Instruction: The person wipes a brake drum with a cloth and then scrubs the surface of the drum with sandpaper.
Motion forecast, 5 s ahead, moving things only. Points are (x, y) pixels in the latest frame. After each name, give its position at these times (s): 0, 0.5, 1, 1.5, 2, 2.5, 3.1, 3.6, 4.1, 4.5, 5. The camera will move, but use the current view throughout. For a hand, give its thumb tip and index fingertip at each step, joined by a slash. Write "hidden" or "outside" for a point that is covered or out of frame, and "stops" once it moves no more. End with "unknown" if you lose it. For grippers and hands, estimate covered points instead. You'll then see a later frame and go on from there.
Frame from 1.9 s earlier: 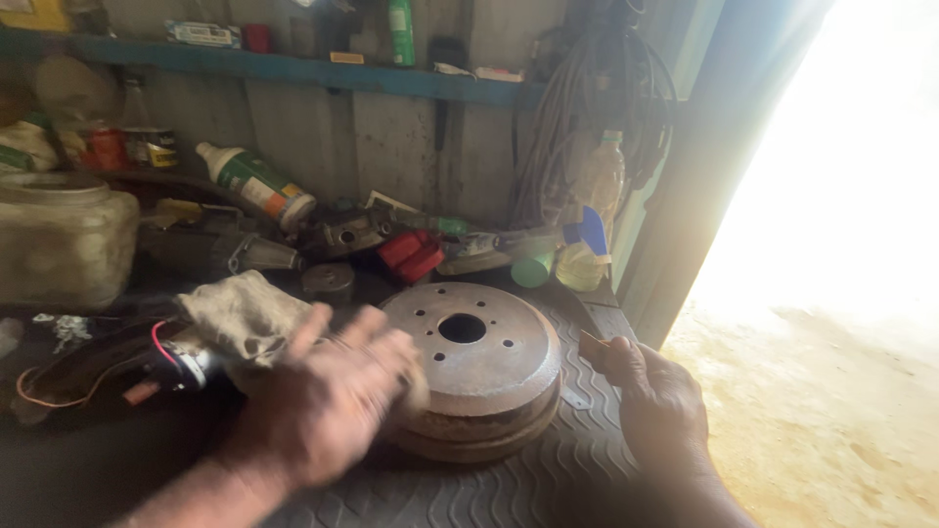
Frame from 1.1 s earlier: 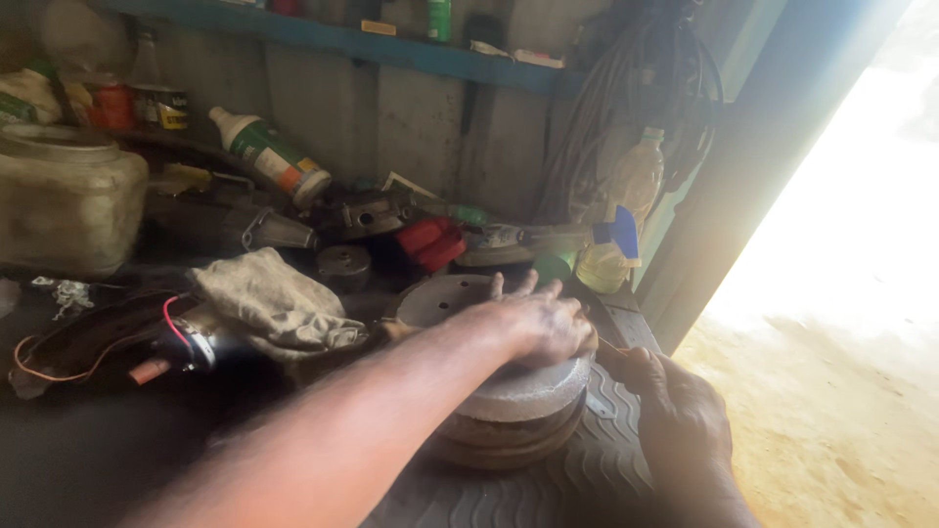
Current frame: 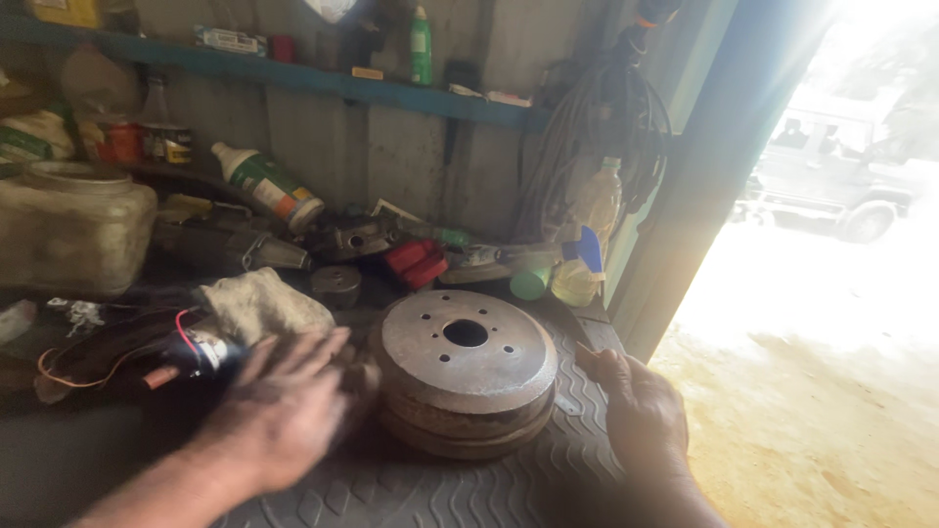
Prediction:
small piece of sandpaper: (585, 349) (552, 352) (514, 356) (525, 355) (488, 384) (525, 364) (492, 346) (507, 336) (471, 360) (523, 350) (578, 341)
left hand: (341, 396)/(354, 345) (352, 342)/(347, 285) (441, 338)/(427, 309) (438, 346)/(430, 322) (440, 350)/(431, 328) (440, 346)/(434, 325) (444, 351)/(436, 327) (440, 345)/(435, 324) (438, 348)/(432, 328) (439, 350)/(432, 330) (520, 410)/(472, 333)
right hand: (614, 353)/(597, 354) (623, 359)/(596, 353) (538, 386)/(526, 357) (528, 379)/(518, 371) (510, 405)/(498, 393) (545, 387)/(521, 380) (495, 402)/(502, 350) (486, 406)/(505, 349) (467, 430)/(482, 359) (497, 421)/(488, 385) (595, 351)/(584, 346)

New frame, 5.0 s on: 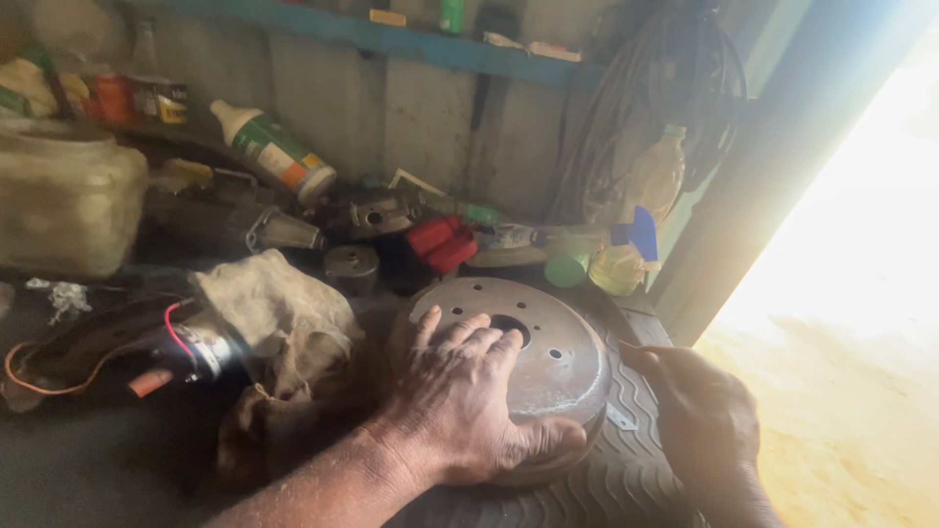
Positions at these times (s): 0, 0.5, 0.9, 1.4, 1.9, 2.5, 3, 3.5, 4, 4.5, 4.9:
rusty metal brake drum: (514, 374) (519, 398) (509, 386) stops
small piece of sandpaper: (628, 346) (612, 333) (579, 335) (547, 347) (558, 329) (586, 339) (576, 345) (593, 332) (599, 339) (602, 349) (607, 345)
left hand: (575, 436)/(510, 338) (524, 476)/(512, 361) (456, 302)/(457, 292) (471, 309)/(464, 300) (473, 310)/(468, 302) (472, 317)/(471, 307) (467, 318)/(468, 309) stops
right hand: (651, 360)/(634, 352) (641, 368)/(631, 342) (579, 383)/(574, 342) (553, 397)/(556, 341) (552, 391)/(555, 330) (578, 402)/(586, 344) (568, 397)/(575, 340) (603, 383)/(602, 334) (636, 368)/(610, 344) (650, 366)/(611, 351) (652, 362)/(613, 352)

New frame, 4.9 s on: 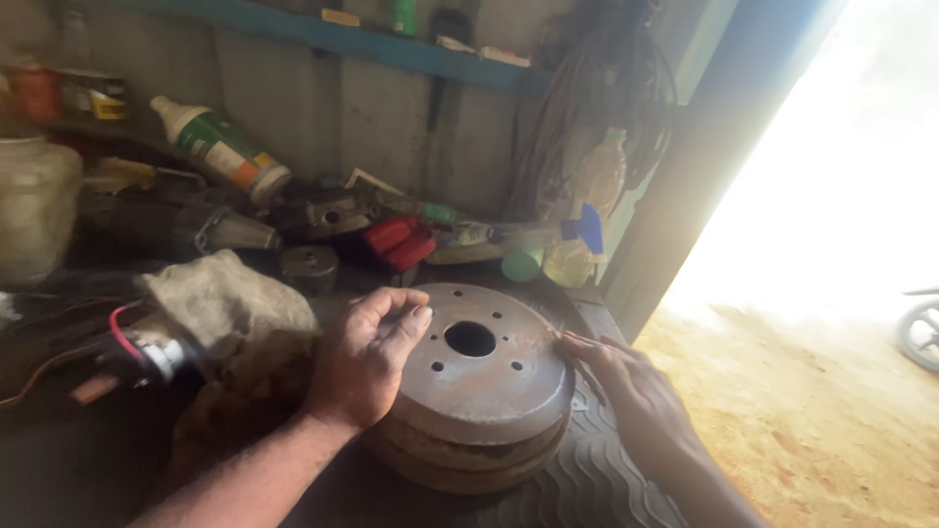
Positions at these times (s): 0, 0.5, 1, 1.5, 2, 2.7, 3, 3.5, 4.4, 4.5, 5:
small piece of sandpaper: (559, 334) (555, 341) (549, 324) (520, 338) (525, 325) (525, 325) (518, 327) (521, 322) (536, 330) (528, 344) (504, 302)
left hand: (421, 313)/(418, 307) (419, 313)/(418, 306) (423, 311)/(423, 305) (511, 400)/(469, 337) (520, 438)/(477, 345) (522, 424)/(480, 341) (519, 425)/(477, 342) (505, 368)/(465, 317) (440, 335)/(434, 289) (443, 336)/(448, 280) (444, 332)/(466, 278)
right hand: (601, 349)/(566, 340) (599, 356)/(565, 342) (577, 343)/(559, 324) (532, 380)/(529, 330) (533, 367)/(521, 332) (538, 364)/(530, 325) (530, 368)/(522, 332) (537, 346)/(520, 326) (526, 366)/(529, 324) (526, 365)/(525, 342) (504, 341)/(501, 312)

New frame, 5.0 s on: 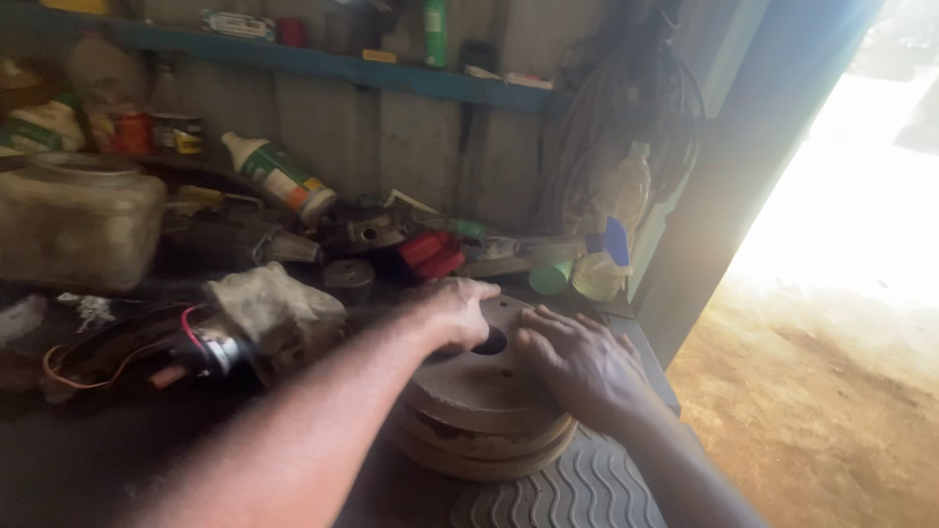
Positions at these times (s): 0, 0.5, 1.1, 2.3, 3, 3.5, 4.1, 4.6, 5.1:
small piece of sandpaper: (525, 311) (505, 346) (503, 326) (536, 322) (547, 353) (563, 338) (572, 353) (572, 350) (558, 357)
left hand: (472, 338)/(494, 291) (465, 337)/(490, 288) (476, 332)/(490, 285) (489, 332)/(485, 277) (510, 311)/(482, 284) stops
right hand: (523, 346)/(524, 321) (511, 383)/(509, 342) (505, 362)/(507, 334) (548, 353)/(542, 326) (550, 399)/(553, 351) (554, 384)/(573, 338) (551, 414)/(580, 350) (541, 417)/(582, 348) (527, 438)/(571, 354)

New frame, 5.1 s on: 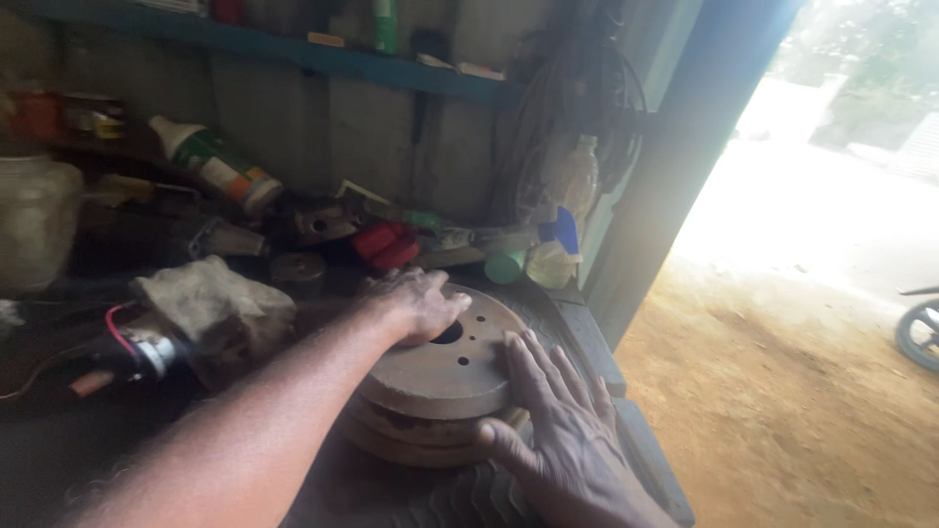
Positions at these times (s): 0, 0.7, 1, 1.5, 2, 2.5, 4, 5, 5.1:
small piece of sandpaper: (511, 337) (442, 353) (445, 357) (525, 342) (520, 326) (521, 331) (516, 314) stops
left hand: (466, 298)/(439, 272) (469, 297)/(442, 271) (470, 296)/(443, 270) (469, 295)/(441, 270) (465, 295)/(440, 274) (468, 292)/(442, 269) (439, 332)/(442, 268) (426, 320)/(428, 270) (423, 315)/(427, 268)
right hand: (482, 419)/(525, 334) (418, 504)/(468, 348) (421, 495)/(463, 345) (497, 405)/(534, 337) (513, 368)/(532, 324) (515, 377)/(537, 325) (494, 343)/(525, 313) stops

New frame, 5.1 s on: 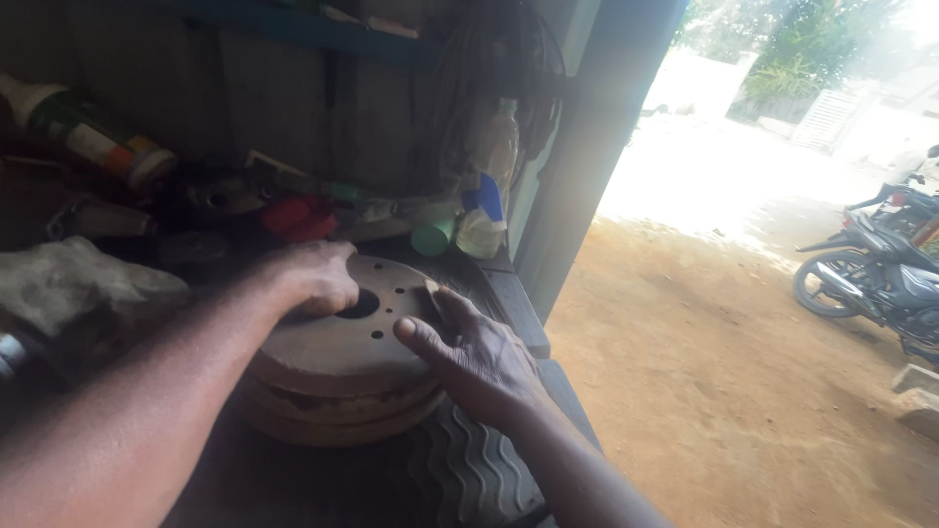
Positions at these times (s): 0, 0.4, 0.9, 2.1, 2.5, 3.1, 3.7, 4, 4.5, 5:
rusty metal brake drum: (349, 346) (339, 371) (348, 363) (356, 362) (351, 362) (349, 366) (341, 365) (340, 363) (347, 364) (352, 363)
small piece of sandpaper: (433, 287) (421, 293) (428, 296) (436, 328) (428, 328) (428, 320) (431, 311) (427, 313) (369, 342) (375, 346)
left hand: (339, 297)/(344, 246) (337, 317)/(366, 263) (342, 309)/(358, 254) (340, 304)/(360, 258) (348, 306)/(355, 264) (342, 309)/(357, 263) (339, 308)/(357, 257) (338, 311)/(357, 257) (343, 309)/(358, 256) (346, 310)/(359, 256)
right hand: (401, 322)/(448, 289) (393, 330)/(437, 293) (389, 342)/(444, 298) (395, 408)/(452, 320) (392, 420)/(445, 325) (393, 399)/(451, 323) (390, 376)/(445, 306) (371, 409)/(444, 313) (344, 492)/(405, 333) (369, 435)/(386, 338)

